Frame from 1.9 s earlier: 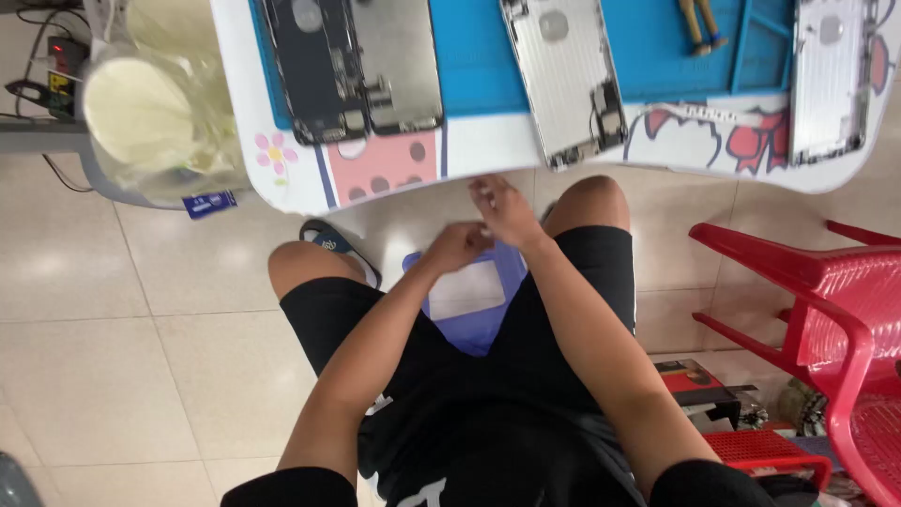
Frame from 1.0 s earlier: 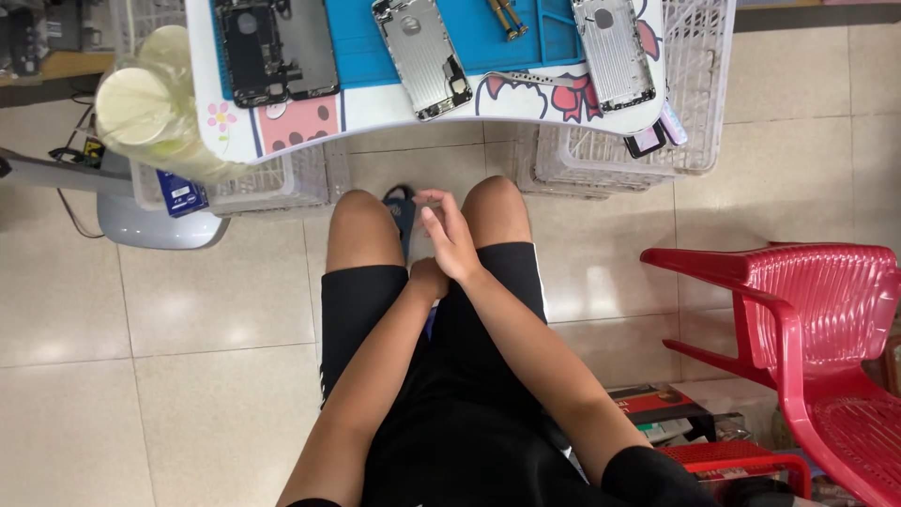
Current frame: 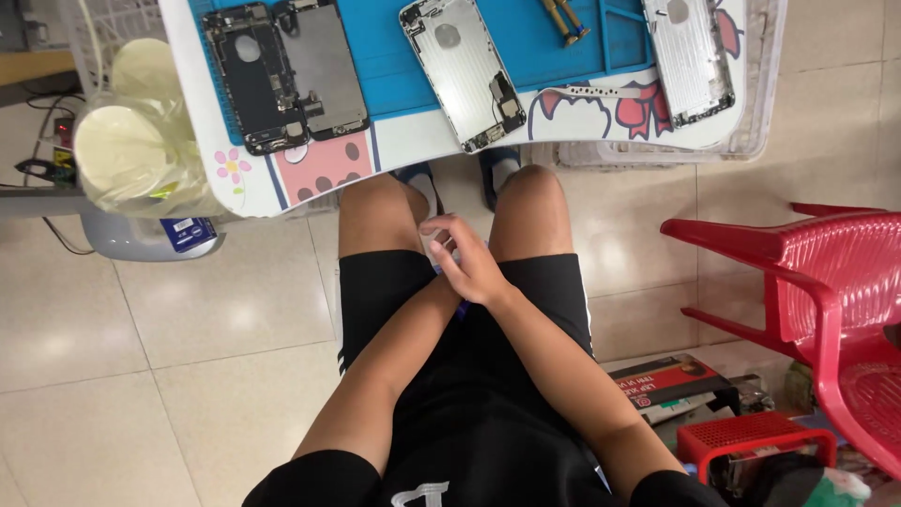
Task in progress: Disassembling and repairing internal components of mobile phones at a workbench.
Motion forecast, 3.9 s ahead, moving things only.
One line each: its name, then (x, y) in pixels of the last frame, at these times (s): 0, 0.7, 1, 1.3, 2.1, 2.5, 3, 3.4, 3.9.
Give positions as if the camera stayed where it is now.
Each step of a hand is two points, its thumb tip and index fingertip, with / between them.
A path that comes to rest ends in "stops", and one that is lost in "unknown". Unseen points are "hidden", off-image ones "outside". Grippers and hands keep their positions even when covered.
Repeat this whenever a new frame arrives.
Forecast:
blue-purple plastic stool: (459, 310) hidden hidden hidden (446, 253) stops
left hand: (419, 302)/(423, 293) (417, 268)/(425, 257) (403, 271)/(410, 257) (405, 269)/(412, 253) (462, 208)/(470, 188) (482, 202)/(495, 180) (482, 196)/(491, 172) (475, 198)/(477, 170) (472, 211)/(481, 186)
right hand: (434, 247)/(428, 226) (405, 189)/(399, 174) (416, 167)/(410, 159) (416, 221)/(403, 201) (538, 234)/(533, 226) (703, 106)/(714, 92) (656, 61)/(662, 41) (670, 67)/(674, 64) (662, 59)/(670, 57)

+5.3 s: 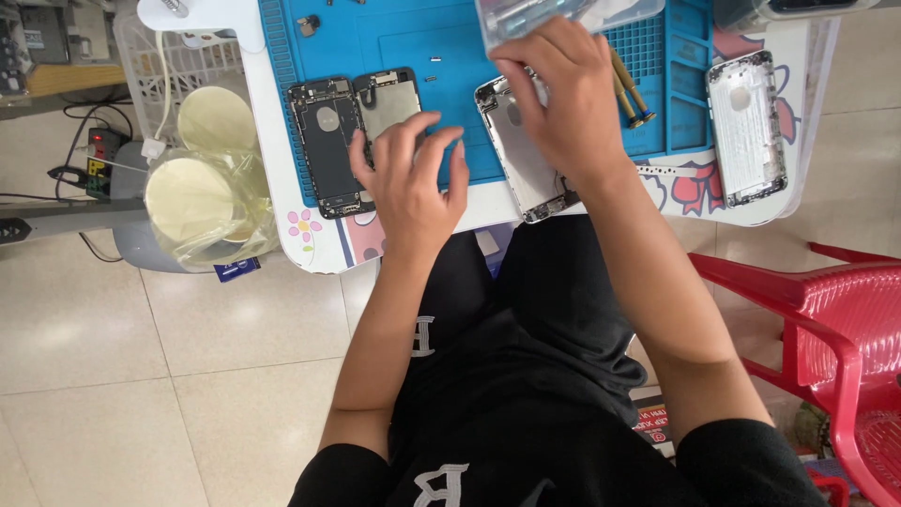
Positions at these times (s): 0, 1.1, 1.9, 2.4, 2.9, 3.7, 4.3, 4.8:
gold precision screwdriver: (621, 93) (615, 94) (622, 173) (610, 130) (607, 112) (611, 100) (599, 105) (595, 105)
clear plastic tool box: (563, 14) (563, 14) (563, 14) (563, 14) (566, 16) (574, 9) outside outside
left hand: (461, 148)/(458, 138) (462, 124)/(458, 88) (513, 246)/(540, 219) (512, 252)/(502, 181) (534, 37)/outside outside unknown
right hand: (507, 68)/(501, 65) (655, 95)/(655, 75) (663, 150)/(660, 147) (667, 125)/(632, 119) (638, 134)/(624, 123) (652, 123)/(635, 112) (643, 124)/(626, 114) (640, 120)/(623, 113)

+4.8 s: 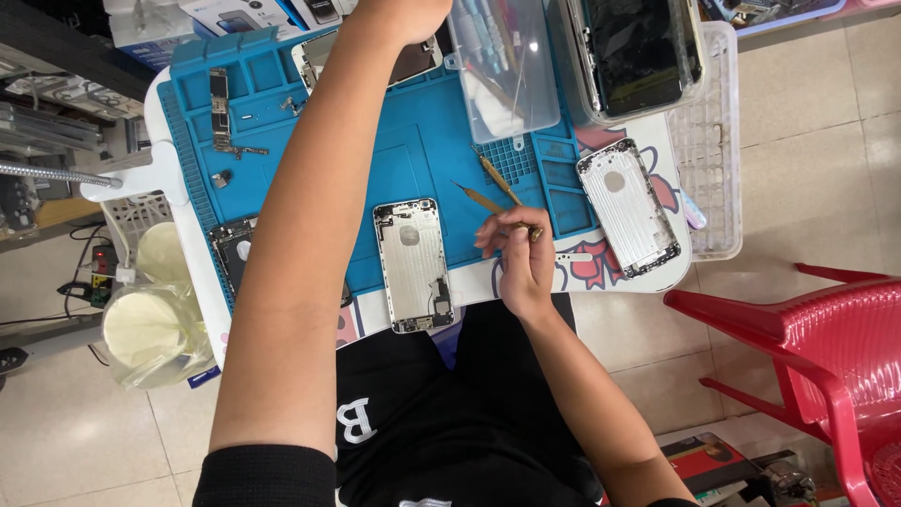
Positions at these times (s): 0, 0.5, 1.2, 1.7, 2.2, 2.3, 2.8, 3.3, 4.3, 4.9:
silver phone housing with speaker: (412, 265) (412, 265) (407, 260) (407, 214) (397, 214) stops
gold precision screwdriver: (493, 207) (489, 207) (523, 206) (499, 250) (452, 241) (453, 243) (449, 243) (472, 237) stops
clear plastic tool box: (504, 59) (501, 91) (496, 153) (496, 153) (496, 153) (496, 153) (496, 153) (496, 153) hidden hidden
right hand: (520, 227)/(506, 220) (517, 223)/(502, 215) (560, 224)/(537, 207) (525, 225)/(509, 236) (449, 238)/(458, 236) (443, 241)/(456, 242) (438, 243)/(455, 243) (471, 237)/(481, 235) (459, 221)/(470, 234) (457, 231)/(463, 238)

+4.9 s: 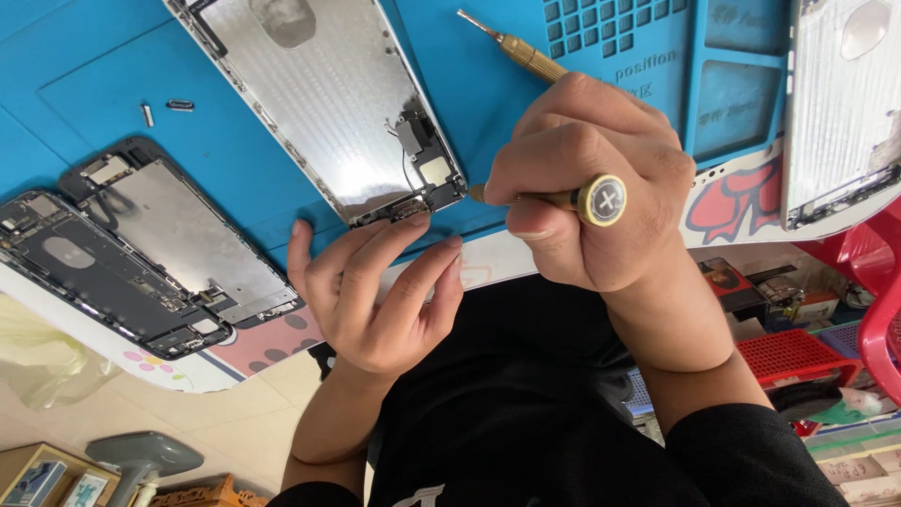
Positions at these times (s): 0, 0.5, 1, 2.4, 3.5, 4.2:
gold precision screwdriver: (535, 197) (506, 221) (492, 243) (502, 192) hidden hidden
left hand: (454, 251)/(452, 248) (452, 248)/(451, 247) (450, 253)/(448, 247) (451, 267)/(449, 260) (435, 295)/(428, 294) (438, 292)/(431, 290)
right hand: (504, 221)/(507, 178) (461, 276)/(484, 193) (449, 299)/(473, 218) (455, 239)/(488, 161) (378, 194)/(380, 184) (398, 118)/(442, 115)

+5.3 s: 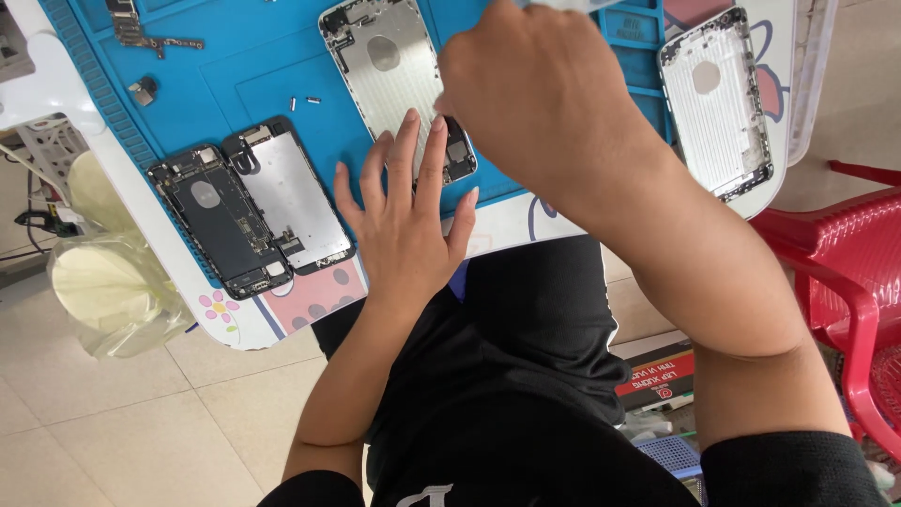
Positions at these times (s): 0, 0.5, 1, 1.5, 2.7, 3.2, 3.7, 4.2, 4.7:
gold precision screwdriver: hidden hidden (530, 77) (515, 96) (494, 129) (495, 145) (429, 167) (486, 141) (456, 156)
white inline cord switch: hidden hidden hidden hidden hidden hidden (54, 256) (54, 256) (89, 204)
left hand: (471, 194)/(439, 126) (473, 190)/(437, 123) (473, 195)/(435, 129) (472, 193)/(434, 128) (475, 189)/(435, 131) (477, 198)/(439, 135) (353, 308)/(310, 272) (16, 301)/outside (103, 216)/(81, 210)
right hand: (461, 98)/(490, 80) (474, 96)/(504, 77) (523, 82)/(525, 78) (493, 90)/(499, 101) (464, 135)/(476, 133) (457, 147)/(474, 142) (412, 178)/(415, 178) (482, 160)/(476, 152) (446, 164)/(441, 159)

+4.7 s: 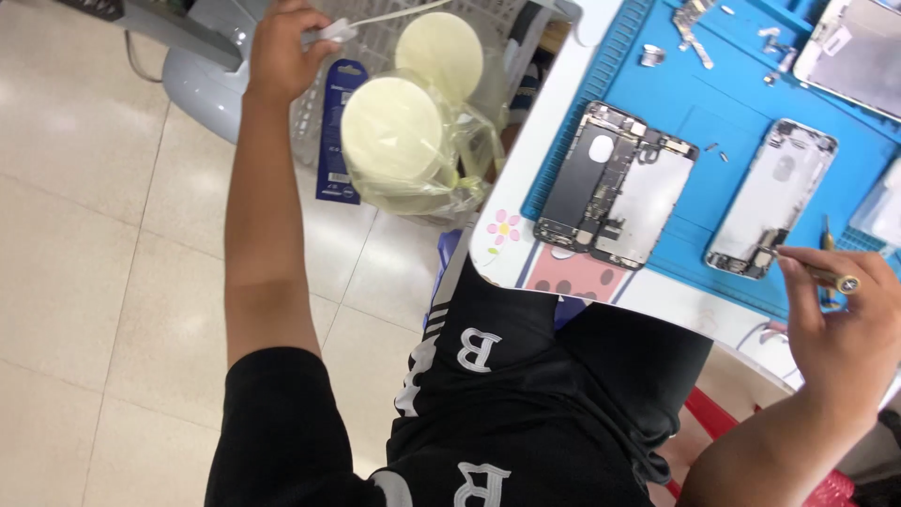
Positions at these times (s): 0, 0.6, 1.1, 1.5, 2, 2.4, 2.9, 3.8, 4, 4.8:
gold precision screwdriver: (816, 272) (838, 264) hidden hidden hidden hidden hidden (880, 250) (880, 251) (862, 249)
white inline cord switch: (335, 32) (364, 45) (364, 45) (364, 45) (364, 45) (364, 45) (364, 45) hidden hidden hidden
left hand: (337, 52)/(328, 31) (587, 247)/(588, 227) (724, 270)/(750, 227) (727, 266)/(758, 226) (726, 267)/(755, 227) (725, 268)/(757, 228) (725, 271)/(750, 235) (766, 248)/(804, 203) (767, 248)/(785, 217) (761, 235)/(770, 223)
right hand: (792, 269)/(794, 264) (825, 254)/(837, 249) (814, 237)/(841, 245) (849, 255)/(867, 232) (818, 230)/(835, 225) (824, 246)/(839, 221) (817, 237)/(847, 228) (852, 240)/(869, 240) (851, 242)/(871, 236) (864, 234)/(842, 237)

